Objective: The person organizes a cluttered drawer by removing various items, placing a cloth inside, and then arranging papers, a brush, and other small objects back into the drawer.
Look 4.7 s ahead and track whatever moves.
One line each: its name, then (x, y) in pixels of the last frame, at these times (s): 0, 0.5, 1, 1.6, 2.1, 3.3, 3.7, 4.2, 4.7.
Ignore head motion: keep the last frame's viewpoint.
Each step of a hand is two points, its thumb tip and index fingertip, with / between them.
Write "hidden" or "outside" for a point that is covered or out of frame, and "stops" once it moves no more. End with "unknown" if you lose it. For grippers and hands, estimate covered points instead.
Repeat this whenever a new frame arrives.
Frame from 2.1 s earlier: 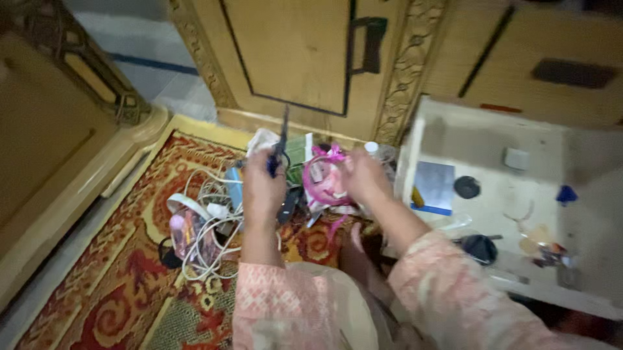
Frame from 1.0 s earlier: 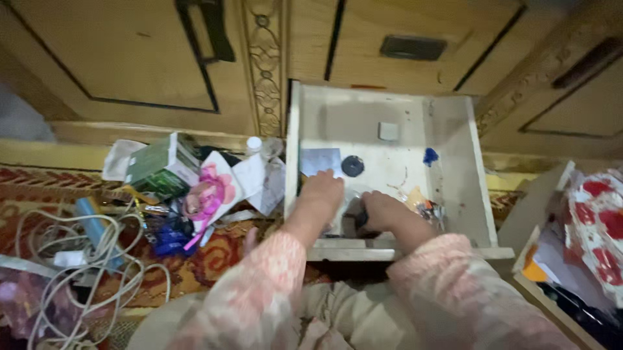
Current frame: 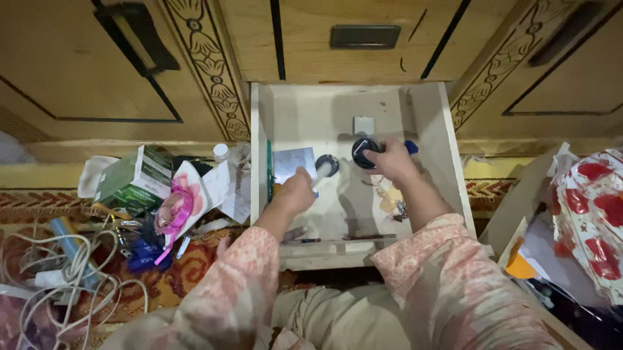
round black lid: (366, 153) (327, 164) (325, 165) (123, 221) (117, 239) (138, 240) stops
small round metal tin: (327, 165) (323, 168) (325, 168) (158, 212) (146, 237) hidden hidden hidden hidden
translucent plastic tube: (320, 175) (308, 161) (321, 160) (95, 209) (138, 255) (144, 271) stops
green pen: (270, 167) (270, 167) (270, 167) (270, 167) (270, 167) (270, 167) (270, 167) (269, 163) (296, 148)
left hand: (307, 194)/(307, 185) (310, 171)/(307, 168) (326, 178)/(322, 161) (122, 217)/(121, 212) (118, 248)/(120, 245) (264, 192)/(273, 171) (243, 183)/(247, 163) stops
right hand: (366, 154)/(368, 143) (318, 184)/(327, 165) (319, 182)/(328, 155) (145, 230)/(130, 209) (143, 236)/(120, 229) (292, 243)/(288, 231) (280, 198)/(293, 200) (263, 181)/(272, 183) (294, 167)/(298, 174)

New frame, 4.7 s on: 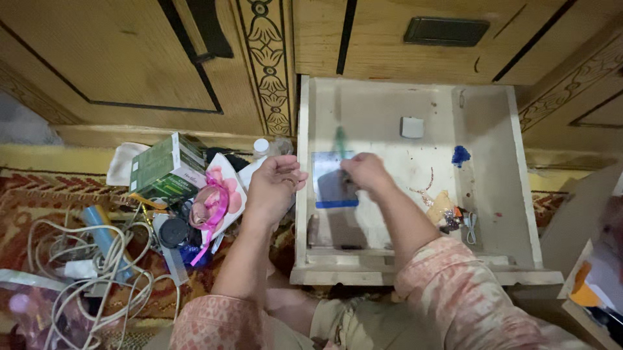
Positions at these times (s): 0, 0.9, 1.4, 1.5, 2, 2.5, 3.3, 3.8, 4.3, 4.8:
metal scraper with blue grip: (334, 179) (346, 146) (215, 213) (219, 210) (201, 211) stops
green pen: (341, 144) (395, 117) (202, 172) (195, 179) (177, 198) stops
small coiled white cord: (470, 228) (470, 228) (470, 228) (470, 228) (470, 228) (470, 228) (467, 207) (425, 231) (420, 235) (416, 229)
thin dark makeup brush: (346, 245) (346, 245) (346, 245) (346, 245) (346, 245) (346, 245) (346, 245) (346, 245) (346, 245) (352, 225)
left hand: (294, 177)/(295, 159) (266, 178)/(261, 159) (188, 204)/(180, 199) (188, 206)/(181, 198) (321, 182)/(329, 169) (334, 230)/(335, 222) (324, 245)/(326, 231) (328, 242)/(327, 233) (325, 238)/(322, 229) (349, 240)/(343, 236)
right hand: (342, 165)/(343, 173) (360, 146)/(371, 142) (204, 197)/(198, 179) (207, 196)/(201, 181) (396, 164)/(396, 144) (472, 223)/(479, 206) (474, 210)/(477, 208) (427, 242)/(426, 235) (424, 249)/(420, 239) (416, 249)/(411, 237)

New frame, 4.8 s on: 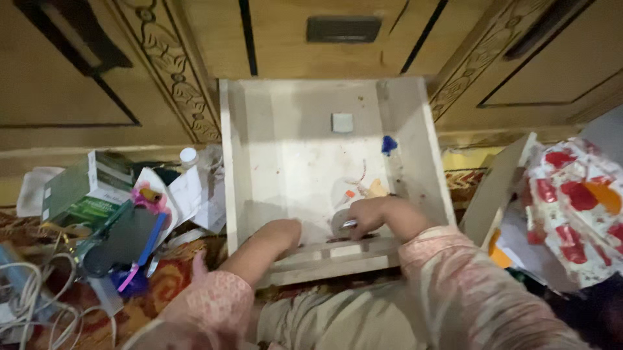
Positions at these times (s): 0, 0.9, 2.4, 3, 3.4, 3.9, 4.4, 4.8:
metal scraper with blue grip: (133, 235) (133, 235) (140, 231) (230, 176) (380, 179) (373, 184) (368, 205) (372, 204)
small coiled white cord: (349, 224) (342, 119) hidden hidden hidden hidden hidden hidden
thin dark makeup brush: (296, 226) (304, 188) hidden hidden hidden hidden hidden hidden
left hand: (292, 244)/(287, 241) (300, 181)/(304, 174) (137, 248)/(126, 233) (193, 205)/(189, 183) (349, 219)/(347, 191) (342, 220)/(342, 193) (340, 219)/(338, 191) (340, 223)/(336, 191)
right hand: (354, 242)/(351, 231) (325, 139)/(355, 122) (133, 239)/(138, 208) (225, 190)/(214, 180) (383, 173)/(377, 162) (373, 179)/(362, 164) (346, 191)/(348, 189) (351, 197)/(348, 196)

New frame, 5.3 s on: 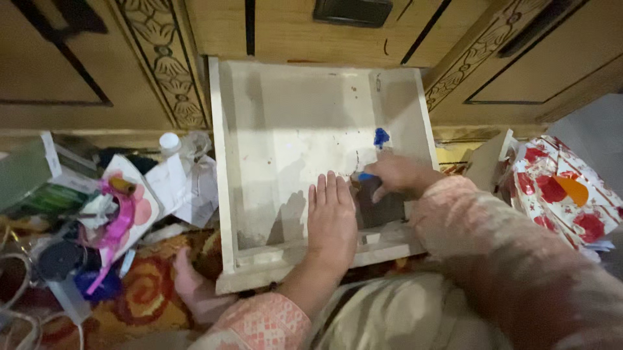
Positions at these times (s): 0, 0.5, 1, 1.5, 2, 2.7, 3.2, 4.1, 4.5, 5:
metal scraper with blue grip: (378, 201) (369, 158) (380, 159) (163, 174) (88, 225) stops
wooden drawer with white interior: (321, 167) (321, 167) (321, 167) (321, 167) (321, 167) (321, 167) (321, 167) (347, 153) (348, 140) (353, 147)
small white paper packet: hidden hidden hidden hidden (110, 203) outside outside hidden hidden hidden
left hand: (341, 206)/(336, 174) (343, 201)/(336, 193) (321, 199)/(322, 198) (85, 225)/(74, 217) (127, 217)/(110, 181) (551, 280)/(596, 253) (432, 241)/(480, 215) (399, 216)/(401, 206) (386, 196)/(400, 170) (384, 230)/(403, 212)
right hand: (376, 198)/(368, 175) (376, 155)/(385, 139) (390, 155)/(403, 144) (189, 161)/(196, 152) (144, 209)/(146, 171) (574, 305)/(597, 286) (451, 270)/(462, 253) (427, 216)/(434, 197) (421, 197)/(435, 174) (398, 222)/(397, 213)

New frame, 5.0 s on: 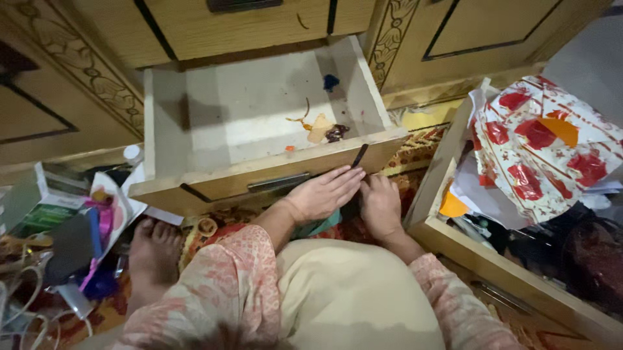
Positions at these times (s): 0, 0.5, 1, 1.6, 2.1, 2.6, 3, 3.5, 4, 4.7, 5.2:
wooden drawer with white interior: (261, 122) (261, 122) (261, 122) (252, 126) (230, 135) (241, 126) stops
green cloth: (319, 225) (420, 180) outside (277, 155) (257, 151) (217, 144) (148, 119) (211, 115) (223, 111) (227, 114) (180, 124)
left hand: (342, 201)/(360, 180) (380, 176)/(405, 134) (316, 20)/outside (270, 190)/(257, 178) (257, 216)/(245, 203) (231, 127)/(232, 133) (208, 117)/(220, 115) (144, 121)/(123, 93) (147, 143)/(157, 108) (150, 139)/(152, 104) (148, 141)/(147, 102)
right hand: (364, 192)/(363, 182) (462, 140)/(460, 127) (360, 59)/(377, 17) (305, 155)/(314, 131) (301, 104)/(306, 113) (290, 97)/(311, 121) (267, 74)/(271, 65) (234, 84)/(247, 69) (217, 115)/(231, 107) (182, 80)/(203, 50) (193, 162)/(179, 153)

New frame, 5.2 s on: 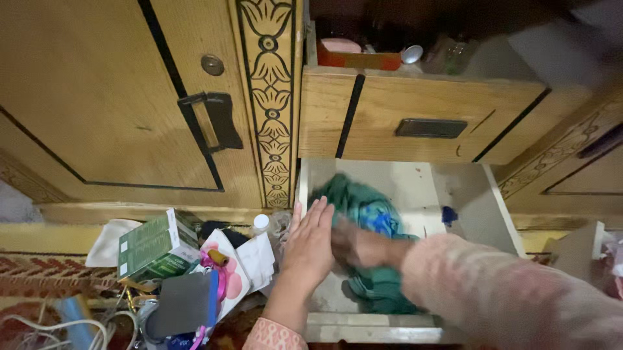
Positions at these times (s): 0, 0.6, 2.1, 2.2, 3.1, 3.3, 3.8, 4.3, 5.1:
green cloth: (372, 238) (382, 236) (408, 260) (405, 268) (388, 238) stops
left hand: (320, 238)/(329, 205) (323, 240)/(338, 212) (322, 236)/(335, 208) (321, 236)/(334, 208) (326, 244)/(339, 213) (326, 242)/(340, 212) (381, 275)/(405, 246) (373, 270)/(391, 242) (226, 254)/(207, 243)
right hand: (334, 258)/(321, 246) (358, 185)/(359, 168) (415, 224)/(432, 223) (421, 232)/(432, 227) (388, 246)/(395, 205) (378, 227)/(380, 199) (474, 271)/(471, 270) (469, 273)/(467, 266) (253, 222)/(255, 211)

